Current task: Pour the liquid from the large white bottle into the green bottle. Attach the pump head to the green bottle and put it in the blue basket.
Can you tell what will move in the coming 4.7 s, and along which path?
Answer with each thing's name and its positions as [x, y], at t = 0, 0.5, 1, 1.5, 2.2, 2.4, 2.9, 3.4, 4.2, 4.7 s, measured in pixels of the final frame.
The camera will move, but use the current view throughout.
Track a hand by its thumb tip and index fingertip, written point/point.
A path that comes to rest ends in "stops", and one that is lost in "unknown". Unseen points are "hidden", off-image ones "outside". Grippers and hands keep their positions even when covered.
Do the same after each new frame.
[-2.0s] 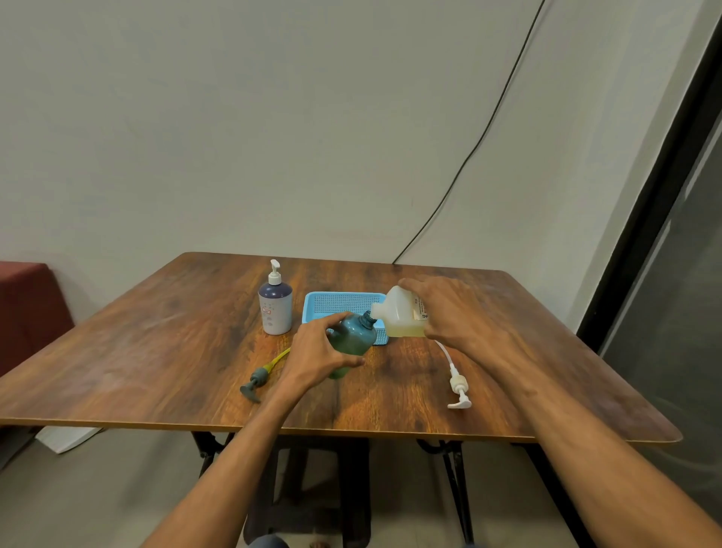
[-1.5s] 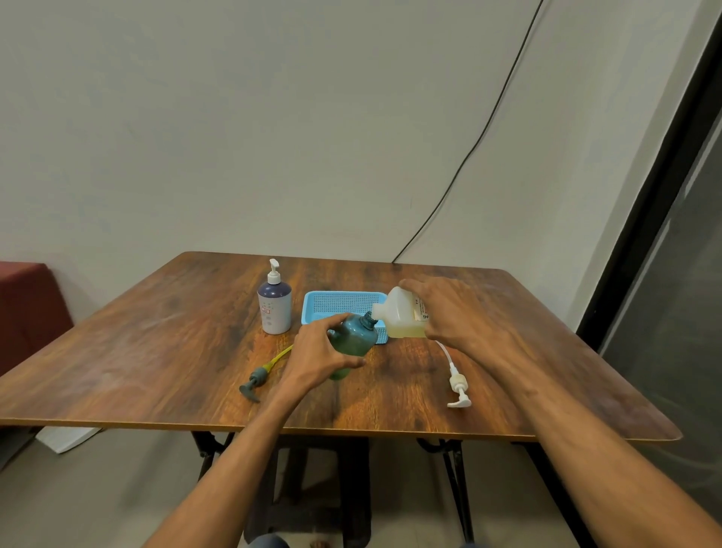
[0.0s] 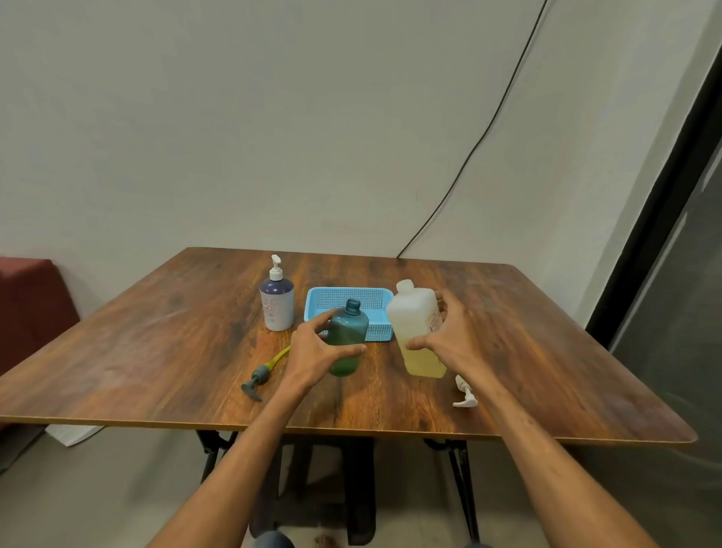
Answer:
large white bottle: [416, 331] [416, 350] stops
green bottle: [346, 336] [343, 350] [344, 357] stops
green pump head with yellow tube: [261, 374] [261, 374] [261, 374] [261, 374] [263, 371] [263, 370] [264, 353] [291, 285] [339, 300] [345, 320]
left hand: [366, 349]/[338, 309] [360, 358]/[327, 323] [363, 367]/[334, 332] [362, 363]/[330, 324] [285, 372]/[262, 347] [279, 375]/[263, 358] [276, 356]/[267, 338] [304, 291]/[299, 283] [345, 313]/[340, 300] [351, 333]/[344, 322]
right hand: [400, 350]/[422, 301] [399, 360]/[433, 326] [399, 364]/[436, 331] [412, 346]/[460, 318] [327, 372]/[363, 342] [322, 370]/[359, 338] stops

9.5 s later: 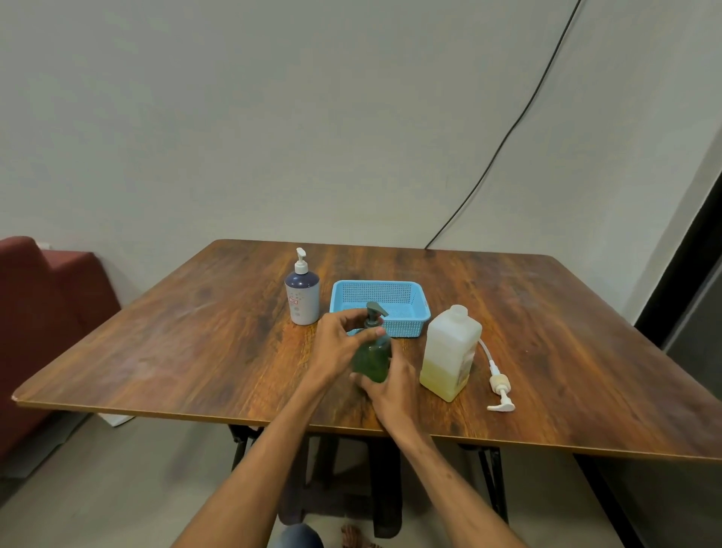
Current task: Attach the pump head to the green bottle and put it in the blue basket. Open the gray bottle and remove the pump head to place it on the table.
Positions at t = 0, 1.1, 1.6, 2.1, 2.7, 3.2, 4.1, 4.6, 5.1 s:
green bottle: [372, 355] [365, 340] [358, 280] [353, 296] stops
green pump head with yellow tube: [373, 315] [369, 303] [365, 245] [355, 269] stops
gray bottle with purple top: [302, 297] [302, 297] [302, 297] [302, 297] [302, 297] [302, 297] [305, 303] [350, 349] [369, 362]
white pump head with short tube: [301, 262] [301, 262] [301, 262] [301, 262] [301, 262] [301, 262] [296, 264] [346, 304] [371, 322]
left hand: [381, 328]/[376, 313] [343, 310]/[338, 292] [333, 279]/[331, 270] [329, 285]/[327, 277] [325, 292]/[326, 284] [310, 293]/[299, 283] [315, 303]/[290, 275] [361, 354]/[336, 313] [383, 370]/[364, 325]
right hand: [349, 373]/[382, 335] [343, 347]/[377, 320] [341, 282]/[371, 270] [334, 302]/[368, 282] [333, 303]/[368, 285] [336, 312]/[350, 295] [330, 324]/[340, 307] [343, 376]/[380, 329] [353, 387]/[382, 337]

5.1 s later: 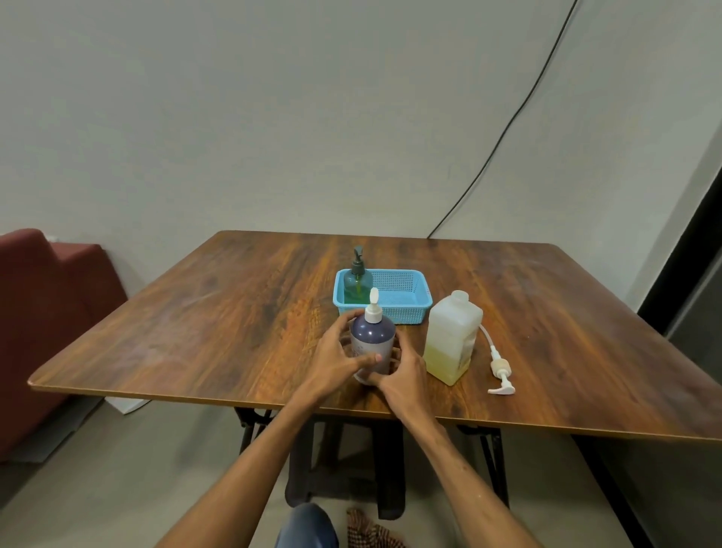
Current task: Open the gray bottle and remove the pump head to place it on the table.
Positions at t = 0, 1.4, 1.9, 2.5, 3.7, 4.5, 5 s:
white pump head with short tube: [373, 308] [373, 302] [374, 305] [376, 301] [333, 246] [301, 343] [307, 356]
left hand: [386, 355]/[367, 311] [385, 313]/[383, 295] [379, 313]/[378, 291] [380, 314]/[375, 300] [350, 255]/[334, 242] [317, 344]/[306, 335] [321, 359]/[312, 348]

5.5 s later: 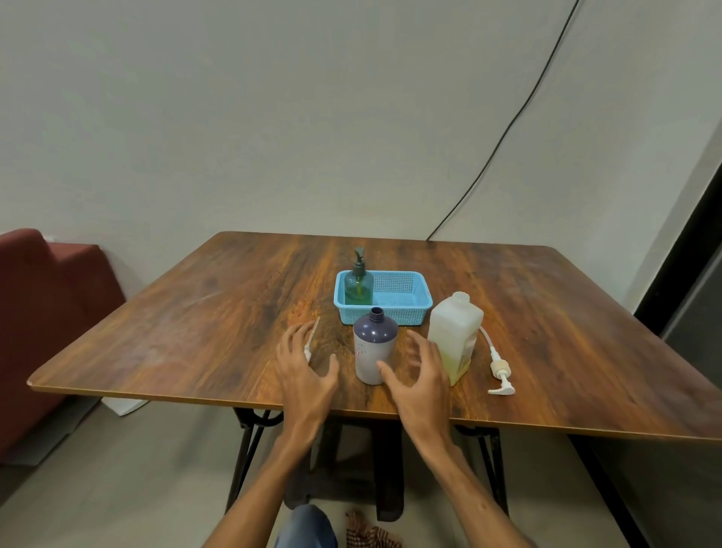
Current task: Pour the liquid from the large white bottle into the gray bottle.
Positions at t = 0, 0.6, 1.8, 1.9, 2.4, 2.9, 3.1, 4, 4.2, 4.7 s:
large white bottle: [455, 337] [452, 338] [454, 289] stops
gray bottle with purple top: [375, 347] [375, 339] [395, 311] stops
left hand: [336, 355]/[312, 324] [406, 354]/[357, 315] [413, 333]/[383, 288] stops
right hand: [377, 363]/[407, 330] [431, 353]/[481, 319] [476, 319]/[470, 274] [477, 318]/[469, 271] [478, 313]/[466, 268] [477, 311]/[466, 265] [474, 311]/[465, 265] [475, 307]/[462, 259] stops

